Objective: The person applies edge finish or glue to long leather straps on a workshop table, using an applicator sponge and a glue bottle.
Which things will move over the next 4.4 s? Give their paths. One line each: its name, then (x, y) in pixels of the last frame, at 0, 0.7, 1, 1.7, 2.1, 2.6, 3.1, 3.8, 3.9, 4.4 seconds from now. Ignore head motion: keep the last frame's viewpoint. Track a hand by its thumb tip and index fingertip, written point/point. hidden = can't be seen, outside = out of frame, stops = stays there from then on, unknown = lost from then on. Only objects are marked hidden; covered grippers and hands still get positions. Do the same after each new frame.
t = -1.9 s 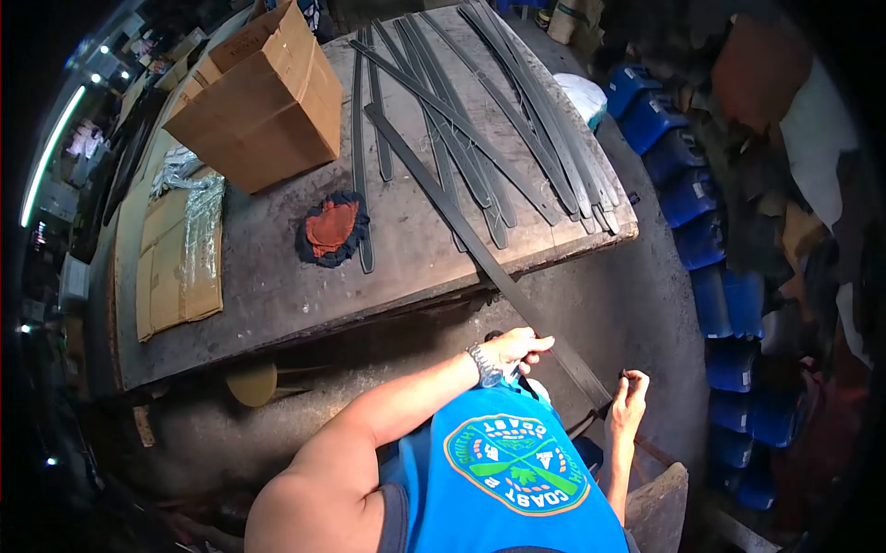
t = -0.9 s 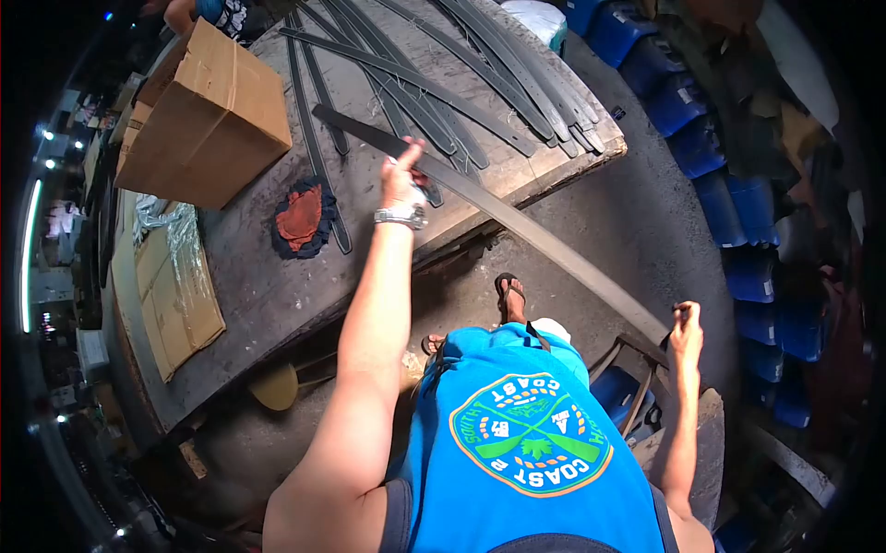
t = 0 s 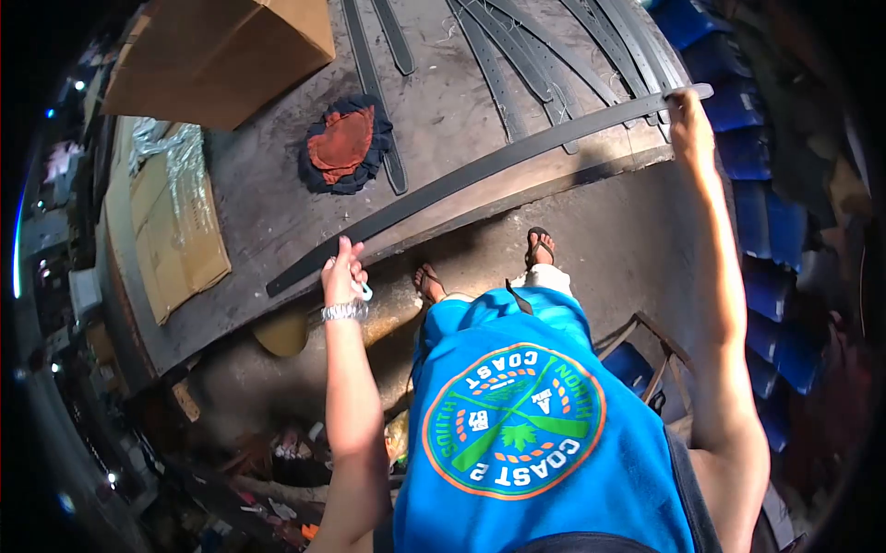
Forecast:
long black leather strap: (485, 166) (485, 182) (483, 182) (483, 186) (481, 182) (466, 194) (480, 188) (411, 207) (412, 205) (405, 200)
small dark applicator sponge: (671, 100) (507, 242) (497, 240) (493, 249) (492, 262) (489, 305) (542, 262) (613, 144) (607, 144) (576, 168)
left hand: (346, 238)/(350, 250) (403, 243)/(397, 219) (402, 244)/(397, 218) (403, 246)/(397, 222) (405, 238)/(403, 214) (414, 237)/(411, 208) (400, 243)/(396, 220) (377, 296)/(370, 293) (416, 287)/(413, 285) (365, 250)/(347, 228)
right hand: (670, 100)/(671, 98) (508, 245)/(511, 241) (498, 244)/(500, 241) (493, 255)/(496, 250) (491, 266)/(497, 259) (489, 308)/(494, 304) (544, 266)/(547, 261) (616, 146)/(615, 143) (609, 147)/(610, 144) (580, 169)/(581, 166)

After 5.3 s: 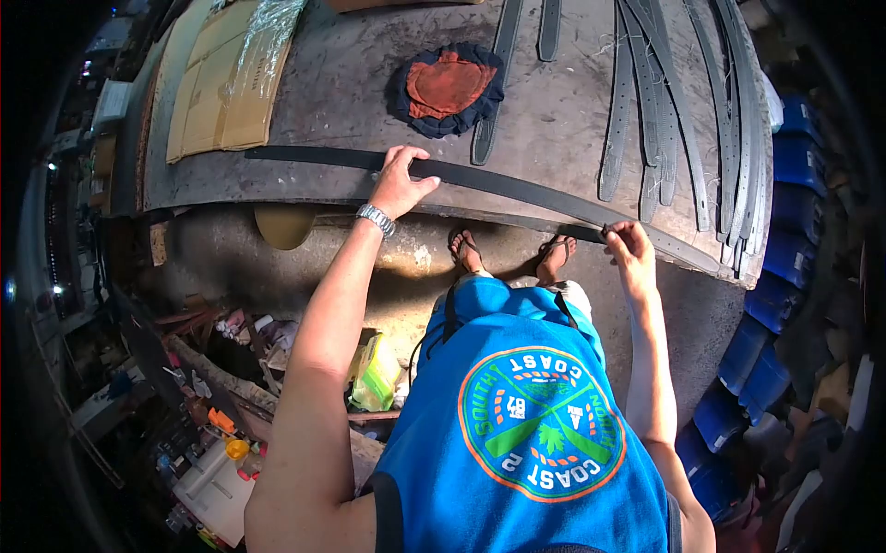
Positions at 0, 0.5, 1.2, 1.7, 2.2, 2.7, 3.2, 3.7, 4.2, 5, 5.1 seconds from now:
long black leather strap: (450, 173) (437, 171) (568, 214) (562, 222) (547, 226) (534, 226) (530, 225) (506, 219) (490, 215) (463, 210) (455, 208)
small dark applicator sponge: (606, 231) (606, 213) (596, 269) (576, 275) (565, 277) (558, 258) (548, 249) (493, 236) (477, 233) (397, 219) (411, 220)
left hand: (435, 181)/(423, 157) (429, 183)/(426, 157) (541, 225)/(546, 199) (501, 227)/(512, 191) (482, 226)/(489, 204) (478, 228)/(487, 206) (478, 229)/(488, 206) (448, 227)/(479, 204) (442, 224)/(469, 201) (374, 211)/(384, 190) (373, 212)/(383, 190)
right hand: (609, 234)/(611, 232) (612, 210)/(614, 208) (592, 270)/(597, 267) (570, 272)/(574, 269) (564, 269)/(569, 265) (564, 248)/(571, 247) (556, 242)/(562, 240) (508, 231)/(516, 230) (496, 230)/(504, 229) (428, 219)/(434, 216) (436, 218)/(443, 216)

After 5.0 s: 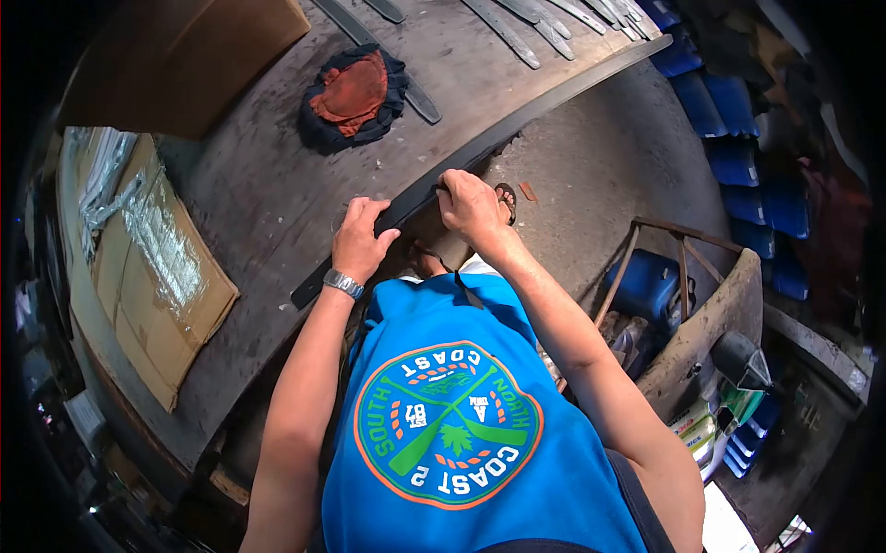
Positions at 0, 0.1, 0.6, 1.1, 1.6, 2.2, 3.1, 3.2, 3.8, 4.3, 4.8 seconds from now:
long black leather strap: (464, 156) (457, 160) (452, 166) (448, 169) (469, 157) (492, 142) (465, 152) (460, 153) (437, 177) (437, 169) (438, 165)
orange and navy rag: (353, 95) (353, 95) (353, 95) (353, 95) (353, 95) (353, 95) (353, 95) (353, 95) (381, 106) (494, 131) (499, 133)
small dark applicator sponge: (439, 185) (452, 174) (442, 183) (383, 234) (391, 228) (546, 115) (307, 150) (289, 168) stops
left hand: (394, 231)/(386, 205) (394, 233)/(385, 206) (361, 261)/(348, 239) (377, 248)/(365, 227) (376, 249)/(367, 225) (381, 248)/(369, 225) (377, 247)/(361, 229) (378, 245)/(361, 227) (369, 245)/(355, 226) (360, 242)/(344, 227) (360, 242)/(345, 225)
right hand: (445, 188)/(448, 182) (451, 182)/(455, 175) (442, 189)/(446, 182) (390, 239)/(393, 236) (400, 233)/(401, 232) (549, 114)/(554, 113) (308, 151)/(307, 146) (287, 173)/(290, 166) (366, 105)/(351, 96) (492, 156)/(481, 150) (485, 161)/(474, 151)

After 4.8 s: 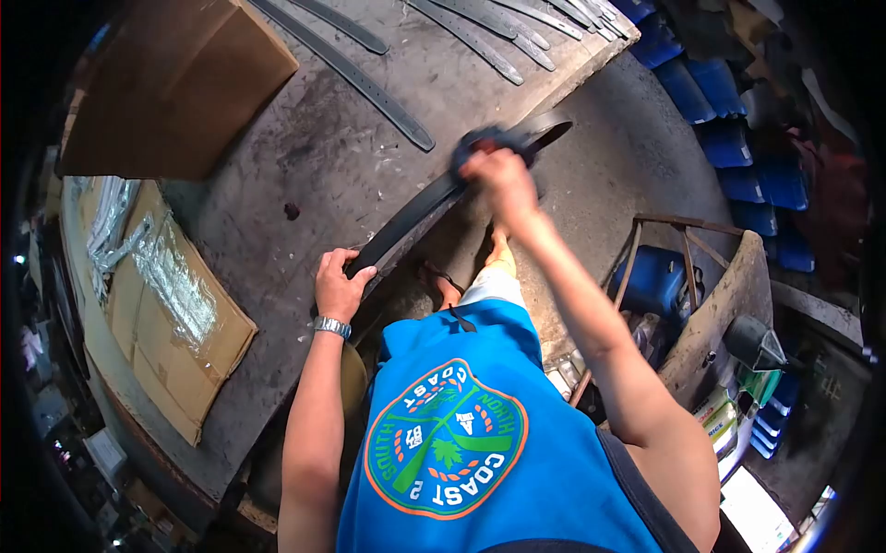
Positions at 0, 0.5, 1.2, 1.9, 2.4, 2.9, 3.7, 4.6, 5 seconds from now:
long black leather strap: (436, 191) (469, 187) (536, 26) (524, 109) (513, 121) (519, 115) (517, 124) (605, 76) (639, 92)
orange and navy rag: (491, 152) (522, 133) (475, 109) (606, 66) (538, 80) (550, 88) (536, 71) (463, 75) (463, 75)
left hand: (371, 271)/(354, 256) (343, 271)/(333, 263) (396, 211)/(408, 179) (443, 201)/(432, 211) (444, 198)/(430, 212) (441, 198)/(428, 214) (445, 199)/(431, 211) (495, 197)/(480, 172) (468, 251)/(442, 246)
right hand: (481, 182)/(469, 174) (535, 147)/(520, 131) (531, 80)/(516, 69) (611, 57)/(605, 53) (549, 86)/(541, 80) (568, 87)/(560, 81) (553, 76)/(541, 67) (645, 58)/(636, 51) (702, 61)/(697, 54)

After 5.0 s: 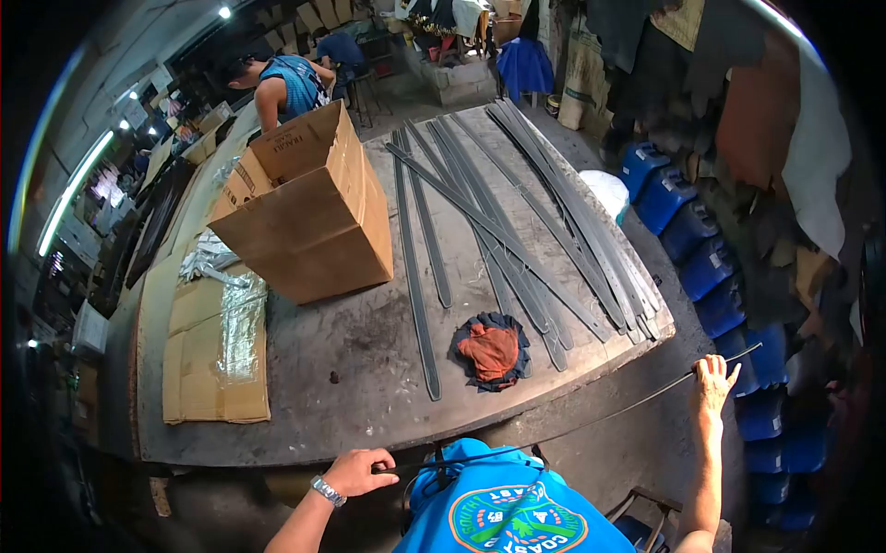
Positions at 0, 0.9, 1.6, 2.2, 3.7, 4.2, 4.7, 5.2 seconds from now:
long black leather strap: (568, 433) (487, 219) (483, 265) stops
long black leather strap: (422, 214) (422, 214) (436, 248) (415, 395) (442, 408) stops
small dark applicator sponge: (334, 376) (334, 376) (334, 376) (334, 376) (324, 397) (338, 476) (415, 506) outside
left hand: (397, 480)/(388, 468) (500, 253)/(493, 261) (439, 296)/(439, 302) (308, 519)/(310, 516) (273, 489)/(272, 485) (325, 477)/(330, 473) (406, 508)/(412, 498) (459, 519)/(461, 512)
right hand: (700, 377)/(698, 370) (605, 314)/(605, 277) (503, 321)/(502, 317) (503, 264)/(498, 267) (315, 405)/(317, 398) (333, 480)/(336, 476) (409, 516)/(413, 513) outside

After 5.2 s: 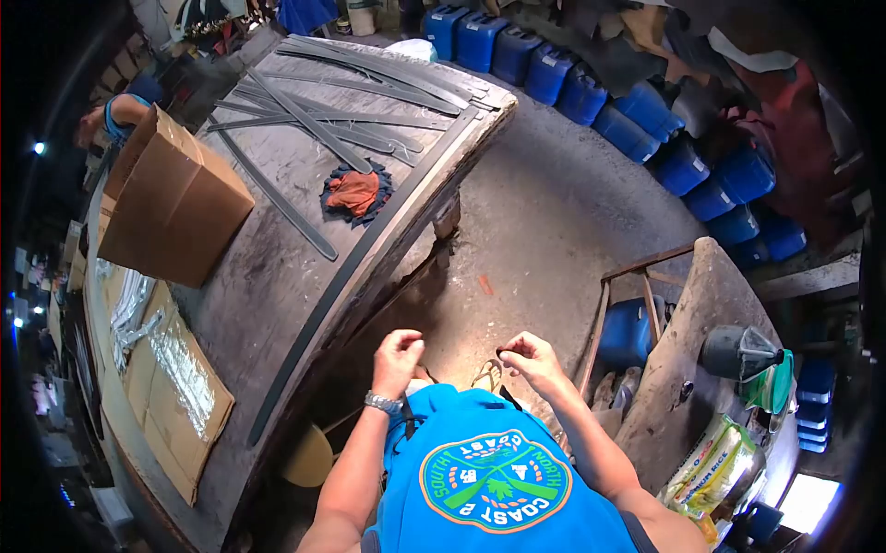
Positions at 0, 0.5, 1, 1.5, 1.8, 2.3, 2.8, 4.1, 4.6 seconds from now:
long black leather strap: (353, 263) (365, 254) (378, 245) (376, 198) (385, 174) (263, 105) (311, 170) stops
long black leather strap: (270, 194) (270, 194) (270, 194) (270, 194) (270, 194) (270, 194) (257, 173) (336, 256) (342, 268)
small dark applicator sponge: (501, 353) (495, 278) (435, 200) (405, 158) (420, 97) (267, 10) (379, 100) (428, 141) (450, 193)
left hand: (420, 344)/(417, 336) (317, 317)/(299, 309) (316, 311)/(306, 300) (286, 270)/(291, 273) (299, 290)/(294, 292) (286, 184)/(271, 198) (294, 207)/(282, 214) (256, 395)/(256, 390) (278, 351)/(272, 343)
right hand: (501, 355)/(503, 352) (500, 283)/(499, 278) (439, 201)/(440, 201) (418, 153)/(417, 156) (428, 93)/(426, 96) (265, 9)/(264, 11) (384, 103)/(384, 102) (430, 137)/(431, 137) (451, 192)/(453, 190)

